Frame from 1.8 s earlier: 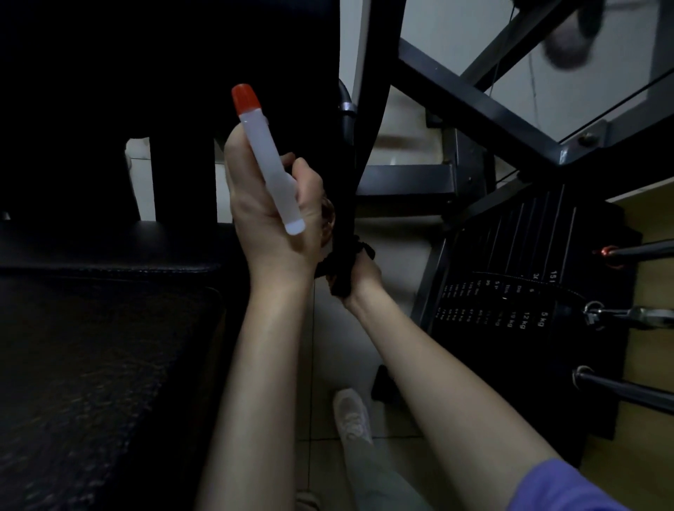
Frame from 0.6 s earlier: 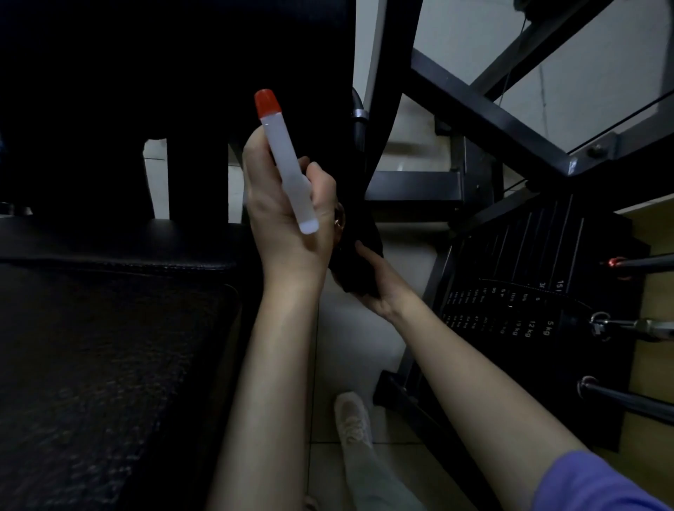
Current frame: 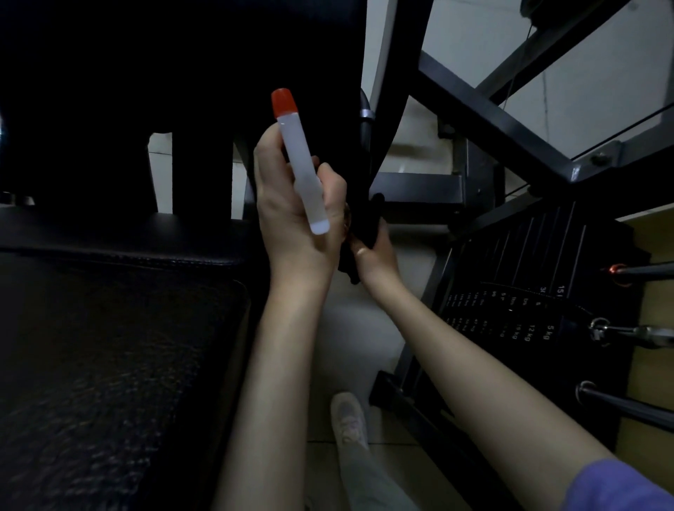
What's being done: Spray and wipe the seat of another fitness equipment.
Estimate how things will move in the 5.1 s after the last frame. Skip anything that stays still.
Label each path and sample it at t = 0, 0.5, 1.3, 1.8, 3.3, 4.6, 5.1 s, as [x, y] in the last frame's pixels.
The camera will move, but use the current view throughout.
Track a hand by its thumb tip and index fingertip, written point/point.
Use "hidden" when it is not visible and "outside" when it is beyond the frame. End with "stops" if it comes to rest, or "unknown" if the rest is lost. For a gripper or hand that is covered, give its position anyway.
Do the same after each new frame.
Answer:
pink spray bottle with white head and red nozzle: [310, 192] [311, 193] [311, 194] [312, 193] [313, 187] [353, 265] [247, 496]
dark brown cleaning cloth: [364, 227] [364, 202] [387, 188] [365, 201] [372, 290] [387, 326] [388, 482]
left hand: [318, 165]/[288, 128] [321, 163]/[290, 124] [319, 163]/[288, 120] [319, 163]/[288, 122] [314, 162]/[285, 121] [367, 244]/[356, 190] unknown
right hand: [347, 234]/[365, 210] [356, 205]/[368, 185] [384, 175]/[387, 157] [365, 221]/[358, 191] [387, 273]/[371, 273] [393, 325]/[399, 300] [402, 488]/[407, 438]

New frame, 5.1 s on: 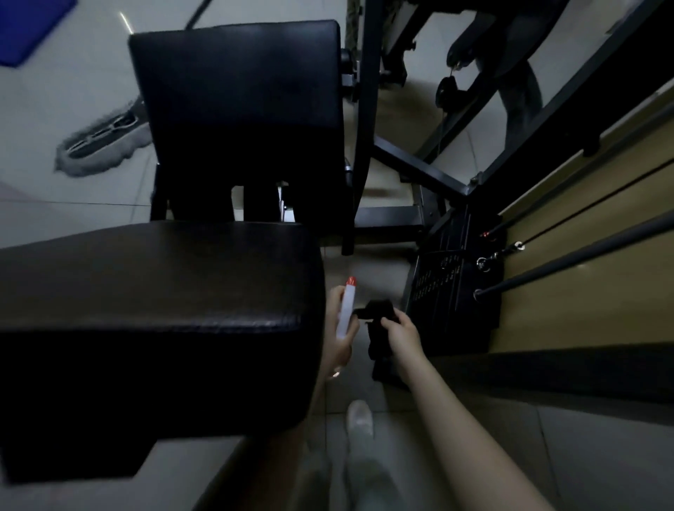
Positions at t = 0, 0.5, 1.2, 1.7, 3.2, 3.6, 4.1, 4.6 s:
pink spray bottle with white head and red nozzle: [319, 306] [272, 422] outside outside [47, 93] [92, 84] [92, 96] [92, 109]
dark brown cleaning cloth: [377, 325] [341, 385] [150, 449] outside [191, 156] [197, 175] [200, 164] [185, 113]
right hand: [382, 320]/[384, 308] [347, 378]/[345, 368] [149, 440]/[170, 414] outside/[10, 382] [178, 150]/[203, 157] [190, 160]/[218, 168] [189, 151]/[212, 153] [163, 116]/[183, 113]

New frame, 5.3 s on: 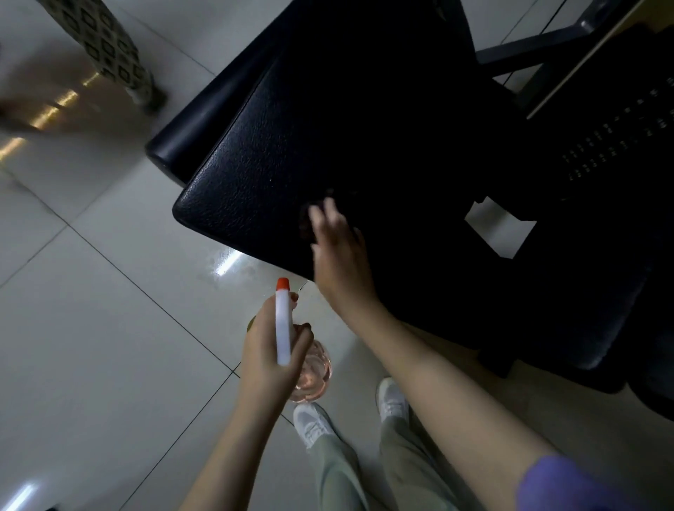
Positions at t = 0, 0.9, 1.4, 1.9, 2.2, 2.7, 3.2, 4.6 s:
pink spray bottle with white head and red nozzle: [293, 350] [270, 349] [272, 355] [255, 345] [252, 329] [255, 294] [269, 249] [293, 220]
dark brown cleaning cloth: [326, 218] [316, 224] [229, 181] [195, 178] [266, 171] [303, 162] [334, 174] [340, 103]
left hand: [305, 329]/[299, 296] [282, 327]/[276, 296] [285, 332]/[275, 305] [265, 319]/[254, 294] [261, 302]/[250, 275] [268, 260]/[258, 231] [284, 208]/[270, 190] [307, 151]/[291, 178]
right hand: [315, 246]/[316, 209] [308, 266]/[300, 224] [220, 215]/[210, 168] [202, 195]/[190, 158] [280, 197]/[266, 155] [319, 187]/[300, 147] [345, 211]/[337, 164] [326, 139]/[323, 109]

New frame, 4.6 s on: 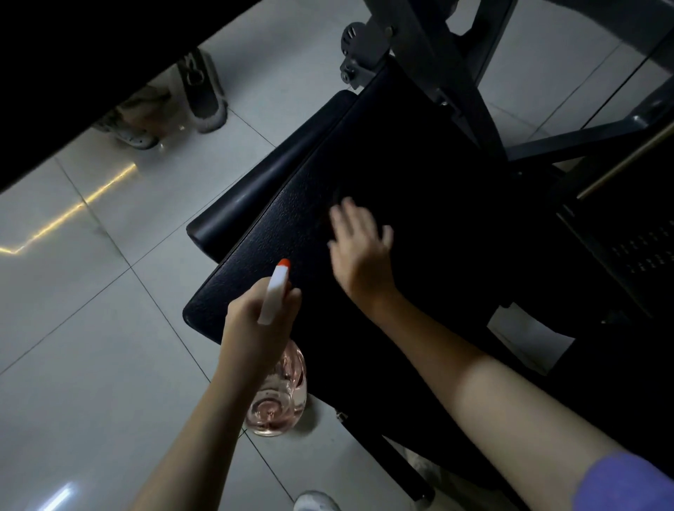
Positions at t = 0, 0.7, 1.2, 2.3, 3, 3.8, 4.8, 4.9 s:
pink spray bottle with white head and red nozzle: [276, 353] [273, 348] [280, 345] [299, 302] [323, 281] [339, 272] [353, 283] [350, 285]
dark brown cleaning cloth: [350, 216] [299, 239] [320, 219] [391, 101] [409, 109] [502, 189] [505, 238] [477, 234]
left hand: [295, 289]/[284, 301] [298, 284]/[291, 289] [293, 286]/[289, 293] [313, 253]/[315, 259] [346, 208]/[338, 233] [358, 223]/[356, 232] [383, 249]/[381, 240] [382, 251]/[382, 238]
right hand: [332, 250]/[334, 219] [326, 252]/[306, 236] [339, 234]/[320, 220] [382, 123]/[377, 93] [405, 133]/[403, 103] [489, 189]/[508, 174] [488, 248]/[497, 225] [464, 242]/[477, 214]

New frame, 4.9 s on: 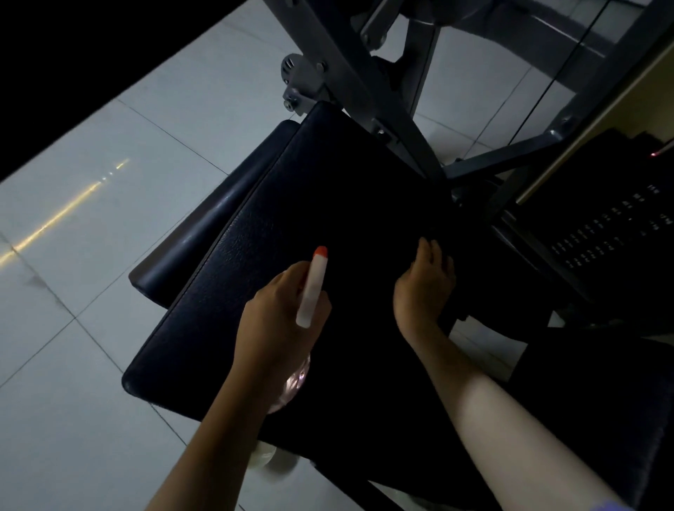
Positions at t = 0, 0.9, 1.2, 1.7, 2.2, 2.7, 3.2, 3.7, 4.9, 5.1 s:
pink spray bottle with white head and red nozzle: [299, 333] [274, 417] [269, 447] [269, 466] [242, 508] outside outside outside outside outside
dark brown cleaning cloth: [425, 255] [395, 287] [355, 275] [421, 310] [353, 313] [318, 349] [257, 405] [310, 428] [236, 425] [217, 503]
left hand: [328, 293]/[327, 278] [302, 375]/[311, 361] [299, 402]/[308, 381] [297, 415]/[301, 407] [273, 462]/[283, 437] [249, 494]/[262, 468] outside/[254, 508] outside outside outside
right hand: [415, 265]/[424, 236] [394, 312]/[389, 284] [348, 305]/[347, 273] [405, 318]/[418, 293] [342, 333]/[349, 306] [316, 378]/[311, 347] [287, 412]/[255, 404] [328, 448]/[309, 417] [250, 454]/[238, 422] outside/[216, 491]

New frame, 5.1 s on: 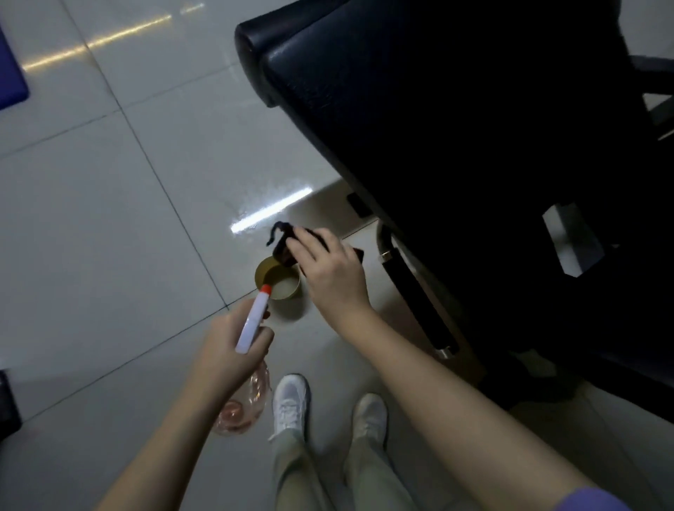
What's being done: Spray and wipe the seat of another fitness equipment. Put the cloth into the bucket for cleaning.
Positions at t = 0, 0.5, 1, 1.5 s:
pink spray bottle with white head and red nozzle: [244, 360] [221, 332] [230, 301] [242, 304]
dark brown cleaning cloth: [295, 244] [297, 308] [282, 287] [273, 280]
left hand: [273, 325]/[274, 309] [239, 313]/[229, 291] [242, 290]/[224, 274] [255, 295]/[240, 280]
right hand: [309, 255]/[293, 238] [295, 291]/[292, 294] [275, 273]/[282, 277] [276, 270]/[286, 266]

